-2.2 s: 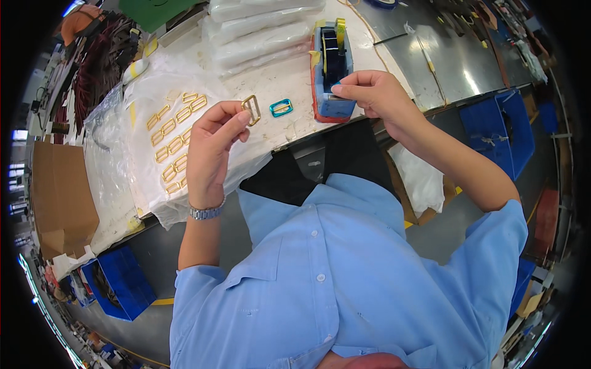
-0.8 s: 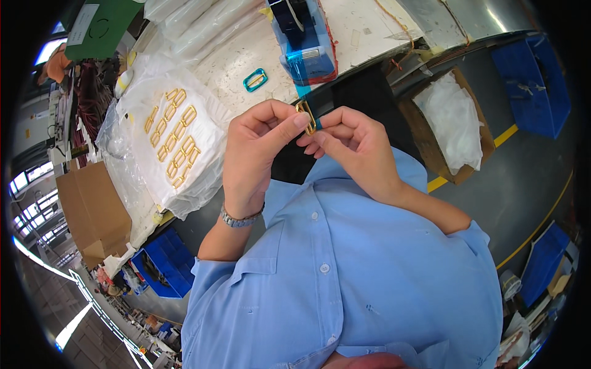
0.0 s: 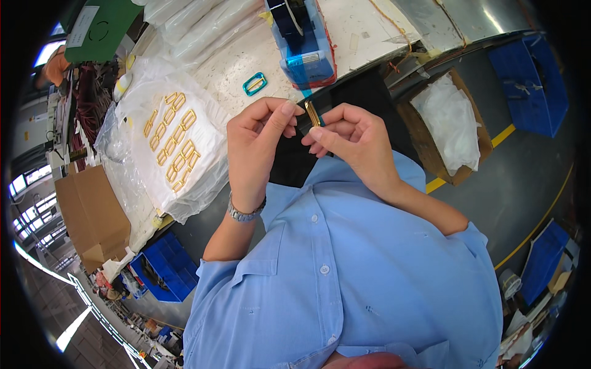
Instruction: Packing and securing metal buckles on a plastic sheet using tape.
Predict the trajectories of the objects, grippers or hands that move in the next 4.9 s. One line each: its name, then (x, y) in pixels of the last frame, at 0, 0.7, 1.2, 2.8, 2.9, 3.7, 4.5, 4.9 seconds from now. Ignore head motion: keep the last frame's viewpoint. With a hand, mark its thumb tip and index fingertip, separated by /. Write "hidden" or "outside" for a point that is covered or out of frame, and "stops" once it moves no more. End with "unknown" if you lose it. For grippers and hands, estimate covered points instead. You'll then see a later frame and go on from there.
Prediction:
gold metal buckle: (313, 115) (315, 116) (310, 110) (303, 91) (303, 91) (301, 87) (301, 92) (300, 95)
blue tape strip: (303, 87) (304, 87) (305, 83) (300, 73) (300, 73) (296, 71) (296, 67) (293, 64)
left hand: (292, 108)/(299, 112) (307, 111)/(317, 110) (302, 104)/(314, 112) (307, 109)/(304, 105) (306, 110)/(303, 106) (299, 93)/(304, 104) (290, 98)/(298, 111) (293, 96)/(298, 110)
right hand: (316, 132)/(318, 127) (319, 131)/(319, 128) (313, 140)/(309, 143) (305, 103)/(299, 88) (303, 104)/(297, 90) (310, 102)/(298, 82) (301, 115)/(294, 93) (301, 114)/(296, 95)

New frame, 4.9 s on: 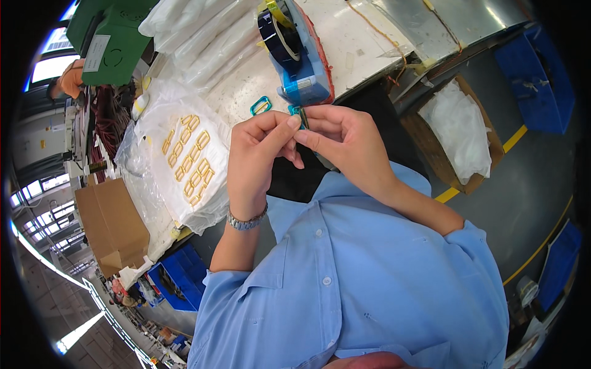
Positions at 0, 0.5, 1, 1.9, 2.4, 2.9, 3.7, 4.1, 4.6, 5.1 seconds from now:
gold metal buckle: (298, 117) (298, 110) (314, 149) (301, 153) (302, 144) (261, 105) stops
gold metal buckle: (202, 139) (202, 139) (202, 139) (202, 139) (202, 139) (202, 139) (205, 133) (209, 123) (286, 140) (306, 150)
blue tape strip: (292, 89) (293, 88) (291, 86) (291, 86) (291, 86) (291, 86) (304, 77) (308, 93) (315, 120) (310, 121)
left hand: (293, 118)/(299, 131) (285, 100)/(284, 116) (302, 138)/(306, 151) (300, 163)/(294, 150) (301, 154)/(296, 133) (265, 112)/(259, 96) (204, 140)/(201, 138) (206, 129)/(205, 125) (275, 142)/(282, 141) (300, 154)/(302, 154)
right hand: (300, 134)/(297, 117) (294, 125)/(294, 100) (309, 164)/(306, 130) (305, 155)/(297, 144) (308, 139)/(293, 124) (308, 152)/(296, 148) (301, 71)/(311, 73) (316, 110)/(316, 114) (325, 149)/(324, 152) (324, 155)/(317, 153)

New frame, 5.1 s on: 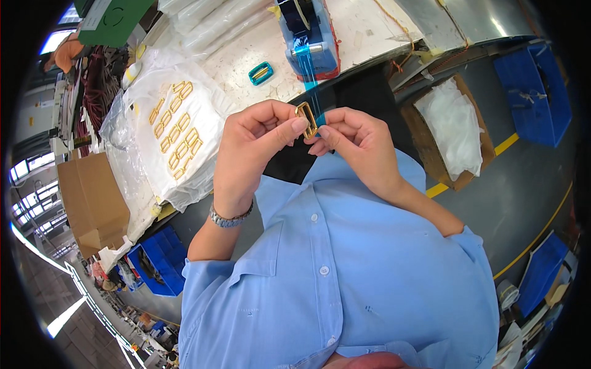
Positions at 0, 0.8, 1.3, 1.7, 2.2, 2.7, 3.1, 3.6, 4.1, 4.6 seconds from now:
gold metal buckle: (307, 120) (314, 117) (319, 113) (321, 114) (315, 105) (312, 97) (311, 88) (304, 81) (304, 74) (306, 81)
blue tape strip: (312, 92) (310, 86) (312, 80) (312, 81) (309, 72) (312, 68) (310, 63) (305, 61) stops
left hand: (301, 122)/(302, 123) (310, 115)/(310, 116) (302, 103)/(306, 103) (316, 108)/(323, 108) (311, 101)/(320, 109) (318, 95)/(314, 101) (311, 95)/(314, 108) (308, 96)/(307, 97) (306, 77)/(307, 89) (303, 82)/(305, 98)
right hand: (324, 129)/(316, 126) (317, 134)/(310, 121) (322, 128)/(318, 112) (323, 129)/(317, 117) (321, 126)/(319, 107) (315, 113)/(313, 73) (311, 105)/(309, 75) (317, 93)/(309, 79) (307, 93)/(296, 83) (303, 102)/(293, 96)

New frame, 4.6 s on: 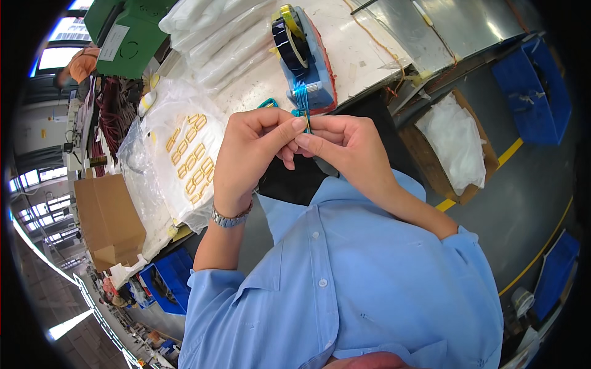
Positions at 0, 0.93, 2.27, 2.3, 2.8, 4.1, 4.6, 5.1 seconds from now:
gold metal buckle: (303, 121) (305, 109) (298, 150) (291, 143) (263, 107) stops
gold metal buckle: (199, 123) (199, 123) (199, 123) (199, 123) (199, 123) (192, 119) (308, 166) (314, 163)
blue tape strip: (301, 98) (299, 95) (296, 92) (296, 92) (296, 92) (315, 121) (315, 134) (313, 133)
left hand: (302, 120)/(305, 133) (290, 106)/(287, 118) (294, 158)/(288, 140) (289, 153)/(283, 135) (264, 117)/(256, 104) (192, 126)/(191, 123) (300, 169)/(303, 168) (310, 166)/(312, 165)
right hand: (303, 137)/(295, 131) (300, 123)/(301, 106) (307, 148)/(301, 132) (306, 146)/(300, 130) (345, 111)/(333, 104) (323, 142)/(322, 149) (326, 168)/(324, 171) (325, 173)/(315, 166)

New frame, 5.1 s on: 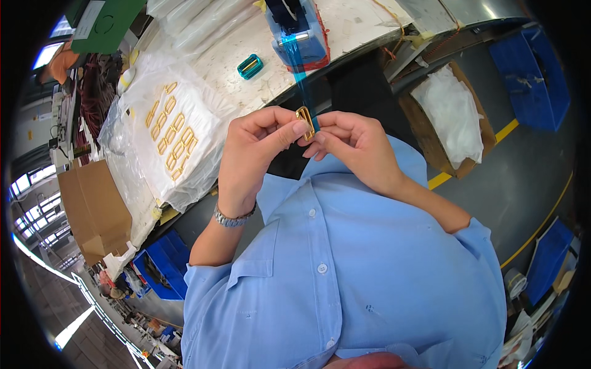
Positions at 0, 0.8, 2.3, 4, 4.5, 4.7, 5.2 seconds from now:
gold metal buckle: (306, 123) (313, 114) (310, 100) (290, 69) (291, 62) (290, 67) (298, 64)
blue tape strip: (304, 90) (303, 80) (302, 64) (290, 50) (287, 47) (288, 47) (288, 41)
left hand: (302, 125)/(304, 125) (296, 112)/(298, 109) (306, 98)/(305, 106) (284, 60)/(278, 83) (277, 83)/(275, 64) (285, 94)/(284, 61) (294, 88)/(294, 64)
right hand: (319, 135)/(307, 128) (317, 132)/(309, 119) (315, 118)/(314, 69) (293, 91)/(283, 59) (287, 82)/(283, 59) (284, 86)/(279, 65) (294, 75)/(290, 75)

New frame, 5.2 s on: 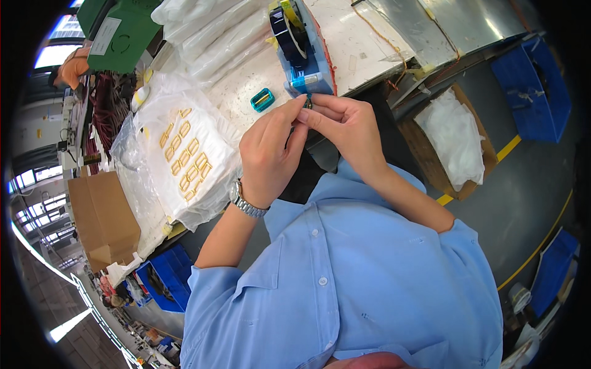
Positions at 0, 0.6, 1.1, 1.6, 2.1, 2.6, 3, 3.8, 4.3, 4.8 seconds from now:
gold metal buckle: (307, 103) (310, 147) (310, 162) (308, 154) (303, 148) (262, 95) stops
gold metal buckle: (185, 113) (185, 113) (185, 113) (185, 113) (185, 113) (185, 113) (185, 113) (185, 113) (204, 116) (229, 122)
blue tape strip: (299, 84) (299, 84) (299, 84) (299, 84) (299, 84) (299, 84) (302, 78) (320, 96) (312, 101) (316, 102)
left hand: (303, 123)/(304, 101) (306, 160)/(301, 135) (307, 173)/(302, 149) (303, 162)/(300, 144) (301, 161)/(296, 137) (263, 105)/(255, 91) (246, 114)/(238, 100) (189, 125)/(189, 121) (186, 110)/(185, 107) (212, 121)/(220, 122)
right hand: (304, 112)/(300, 111) (319, 139)/(308, 131) (320, 172)/(311, 149) (311, 145)/(304, 150) (306, 134)/(307, 150) (321, 134)/(313, 136) (311, 68)/(314, 72) (332, 117)/(328, 122) (326, 125)/(323, 125) (325, 124)/(321, 125)

